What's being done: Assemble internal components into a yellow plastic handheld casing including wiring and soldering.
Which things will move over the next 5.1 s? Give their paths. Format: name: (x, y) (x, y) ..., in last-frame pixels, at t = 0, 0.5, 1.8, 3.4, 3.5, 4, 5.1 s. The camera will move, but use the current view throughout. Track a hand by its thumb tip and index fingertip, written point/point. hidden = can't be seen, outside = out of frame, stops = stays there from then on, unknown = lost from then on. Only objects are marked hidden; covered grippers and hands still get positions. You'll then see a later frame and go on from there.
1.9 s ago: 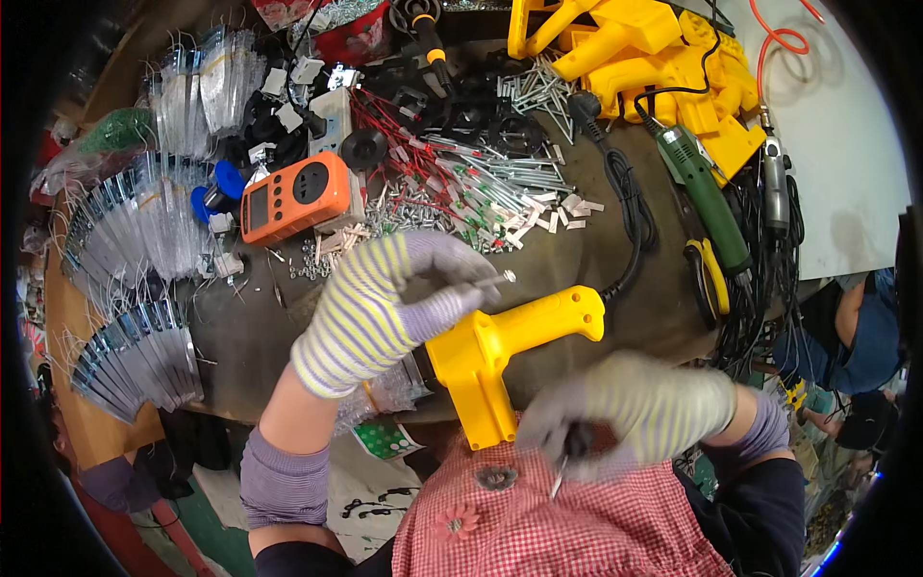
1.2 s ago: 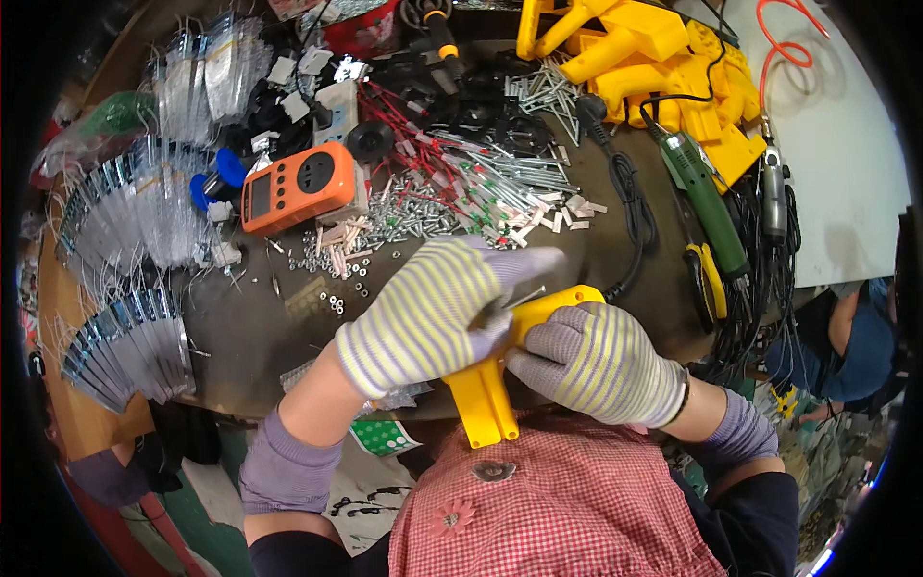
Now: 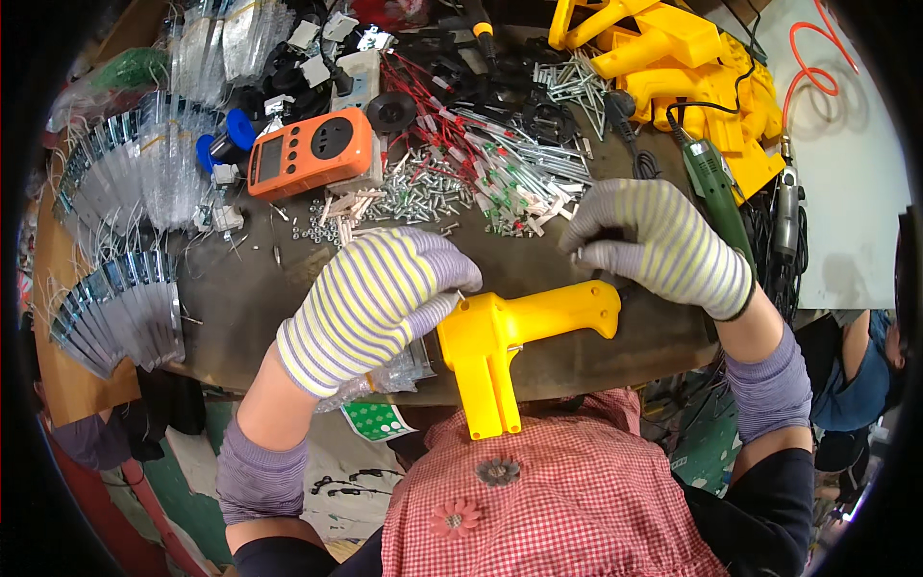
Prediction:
assembled yellow casing with wrapped plate and cord: (490, 332) (490, 332) (490, 332) (490, 332) (581, 309) (566, 303) (577, 307)
green electric screwdriver: (715, 199) (715, 199) (715, 199) (715, 199) (721, 196) (835, 260) (787, 259)
left hand: (454, 302)/(466, 281) (440, 306)/(457, 288) (474, 440)/(477, 424) (557, 326)/(575, 286) (560, 331)/(582, 274) (558, 326)/(552, 275) (568, 330)/(560, 288)
right hand: (591, 259)/(578, 246) (611, 308)/(593, 288) (518, 437)/(508, 415) (713, 245)/(743, 187) (716, 242)/(742, 184) (855, 279)/(776, 138) (694, 352)/(645, 246)

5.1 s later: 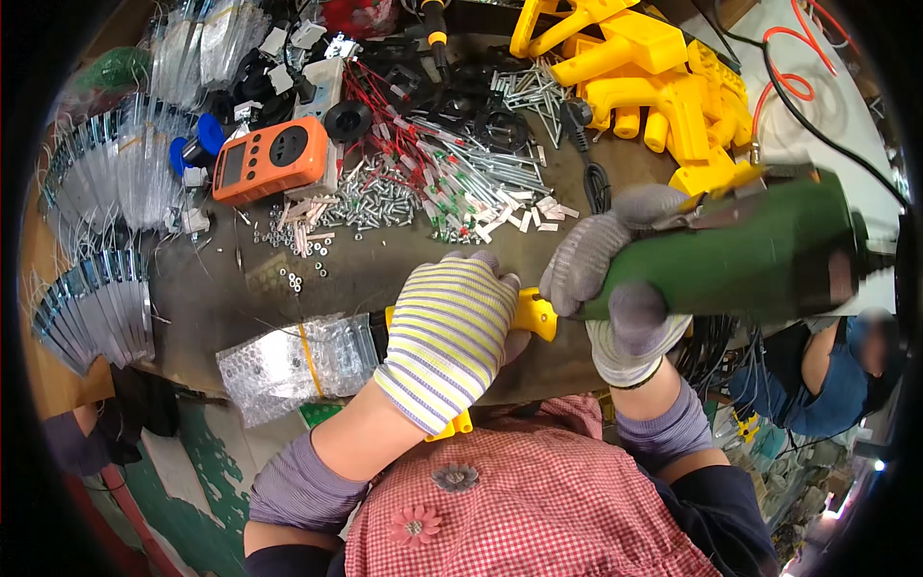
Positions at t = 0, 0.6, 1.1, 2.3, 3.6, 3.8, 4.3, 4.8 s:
assembled yellow casing with wrapped plate and cord: (528, 313) (527, 305) (538, 287) (523, 335) (488, 390) (443, 337) (443, 337) (443, 329)
green electric screwdriver: (721, 260) (738, 290) (711, 305) (679, 562) outside (677, 271) (619, 262) (602, 269)
left hand: (519, 337)/(511, 295) (518, 332)/(507, 283) (514, 323)/(496, 293) (535, 241)/(529, 237) (527, 297)/(501, 260) (394, 339)/(376, 288) (397, 376)/(333, 298) (420, 389)/(379, 308)
right hand: (632, 359)/(581, 251) (693, 352)/(638, 225) (617, 342)/(601, 179) (488, 429)/(500, 351) unknown

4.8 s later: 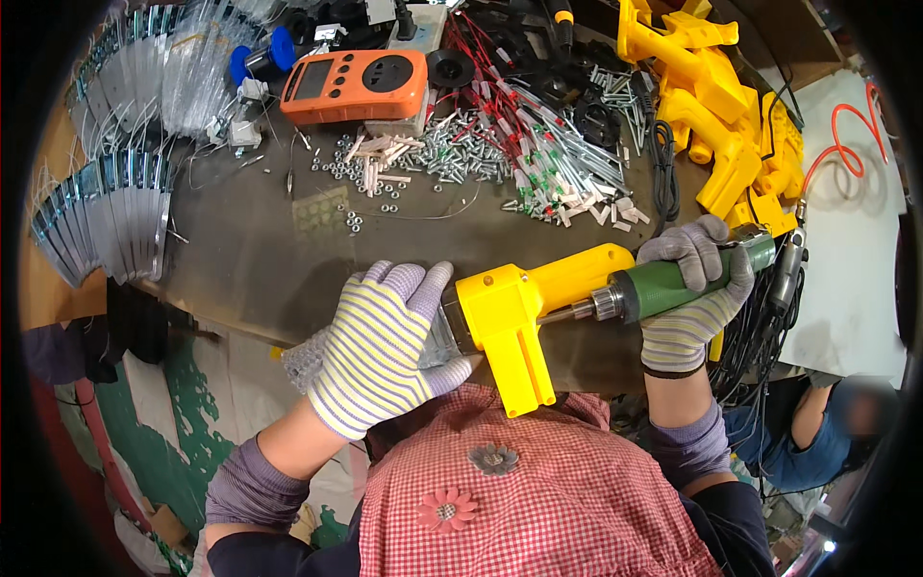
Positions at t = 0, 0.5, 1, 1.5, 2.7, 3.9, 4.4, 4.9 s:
assembled yellow casing with wrapped plate and cord: (509, 304) (510, 306) (511, 315) (512, 320) (505, 324) (509, 331) (508, 339) (545, 308)
green electric screwdriver: (681, 278) (679, 285) (686, 305) (686, 256) (673, 257) (664, 200) (601, 168) hidden
left hand: (463, 362)/(441, 268) (465, 366)/(443, 268) (463, 380)/(447, 272) (463, 374)/(440, 281) (456, 376)/(446, 278) (473, 355)/(469, 266) (474, 359)/(465, 276) (465, 323)/(505, 264)
right hand: (750, 255)/(731, 234) (747, 259)/(729, 241) (766, 282)/(743, 248) (776, 224)/(739, 200) (735, 219)/(726, 201) (456, 370)/(433, 271) (446, 361)/(431, 183) unknown

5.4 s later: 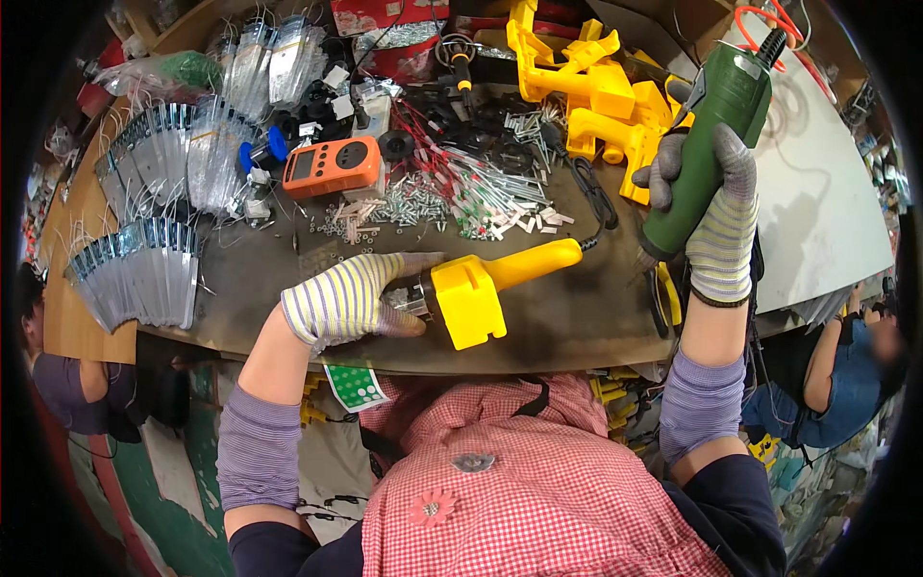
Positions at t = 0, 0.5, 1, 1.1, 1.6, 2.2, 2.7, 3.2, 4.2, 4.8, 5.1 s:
assembled yellow casing with wrapped plate and cord: (473, 288) (496, 281) (499, 280) (500, 279) (502, 281) (464, 300) (301, 439) (278, 466) hidden hidden hidden
green electric screwdriver: (707, 151) (688, 258) (648, 286) (662, 298) (684, 187) (673, 200) (665, 209) stops
bubble-wrapped metal heating plate with wires: hidden hidden hidden hidden hidden hidden hidden hidden (207, 121) (423, 330) (382, 332)
black plastic bracket: hidden hidden hidden hidden hidden hidden hidden hidden hidden (534, 159) (566, 248)
left hand: (418, 337)/(437, 260) (442, 318)/(483, 253) (440, 313)/(487, 249) (442, 315)/(488, 250) (455, 320)/(483, 256) (416, 345)/(429, 280) (259, 427)/(269, 435) (274, 474)/(271, 471) (223, 149)/(185, 141) (412, 381)/(407, 290) (487, 334)/(480, 306)
right hand: (722, 127)/(668, 94) (713, 293)/(626, 195) (553, 339)/(537, 288) (571, 355)/(554, 303) (680, 198)/(695, 140) (584, 145)/(587, 104) (270, 441)/(232, 402) (447, 385)/(432, 364) (530, 184)/(528, 178) (549, 200)/(539, 170) (554, 288)/(557, 233)

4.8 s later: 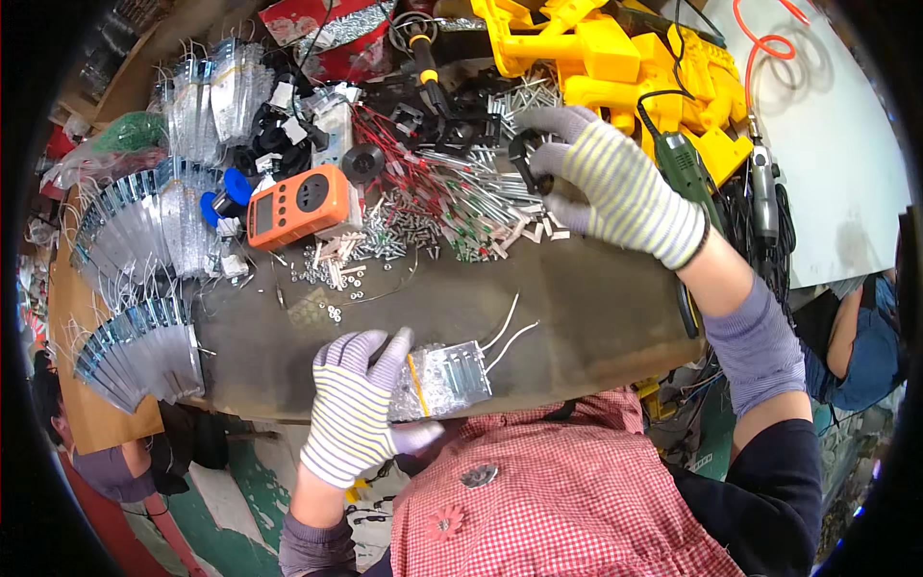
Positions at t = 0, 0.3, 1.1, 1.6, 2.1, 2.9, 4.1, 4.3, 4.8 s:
bubble-wrapped metal heating plate with wires: (433, 381) (389, 394) (447, 391) (368, 395) (366, 399) (332, 418) stops
black plastic bracket: (531, 160) (583, 276) (490, 373) (483, 394) (489, 379) (478, 378) stops
yellow plastic casing shell: hidden hidden hidden hidden outside (343, 256) (443, 272) (454, 289) (470, 300)
pair of long silver screws: hidden hidden hidden hidden hidden hidden (562, 283) (560, 279) (541, 230)
left hand: (432, 428)/(407, 336) (504, 363)/(493, 337) (470, 419)/(453, 329) (511, 397)/(503, 321) (515, 393)/(503, 324) (336, 326)/(329, 285) (429, 339)/(366, 261) (431, 358)/(371, 276) (450, 370)/(392, 285)
right hand: (555, 200)/(537, 168) (575, 317)/(571, 245) (510, 407)/(495, 348) outside outside (548, 136)/(543, 131) (595, 292)/(592, 284) (587, 288)/(581, 272) (522, 267)/(544, 219)

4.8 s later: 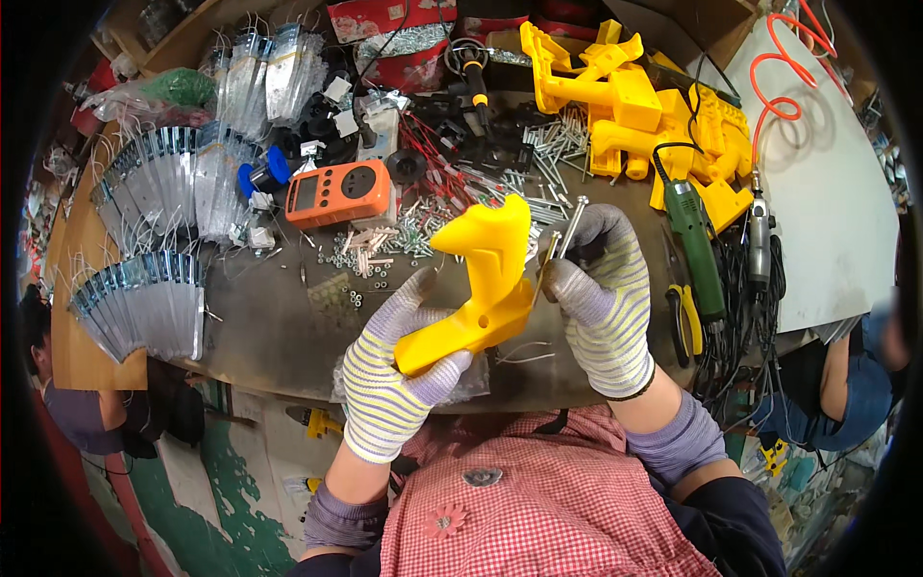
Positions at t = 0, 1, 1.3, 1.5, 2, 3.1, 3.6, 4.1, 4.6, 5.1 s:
green electric screwdriver: (695, 248) (695, 248) (695, 248) (695, 248) (695, 248) (695, 248) (696, 232) (721, 255) (654, 299) (650, 297)
bubble-wrapped metal heating plate with wires: (467, 381) (467, 381) (467, 381) (467, 381) (467, 381) (371, 383) (354, 381) (354, 381) (354, 381) (430, 378)
black plastic bracket: (491, 366) (491, 366) (491, 366) (491, 366) hidden hidden hidden hidden (477, 368) (464, 368)
yellow plastic casing shell: (493, 296) (480, 274) (478, 266) (493, 261) (539, 376) (526, 346) (523, 350) (521, 350) (524, 349) (514, 348)
pair of long silver screws: (564, 241) (504, 263) (493, 265) (499, 271) (499, 427) hidden hidden hidden hidden hidden
left hand: (464, 357)/(426, 272) (468, 349)/(405, 268) (463, 340)/(396, 257) (460, 333)/(403, 248) (489, 368)/(448, 240) (497, 402)/(485, 302) (507, 401)/(511, 281) (509, 397)/(519, 278) (511, 395)/(519, 283) (494, 410)/(468, 301)
right hand: (545, 269)/(567, 233) (478, 298)/(501, 259) (537, 291)/(569, 259) (535, 277)/(561, 227) (596, 381)/(566, 366) (579, 351)/(552, 332) (692, 267)/(713, 224) (754, 263)/(713, 220) (709, 269)/(682, 262) (710, 268)/(674, 256)

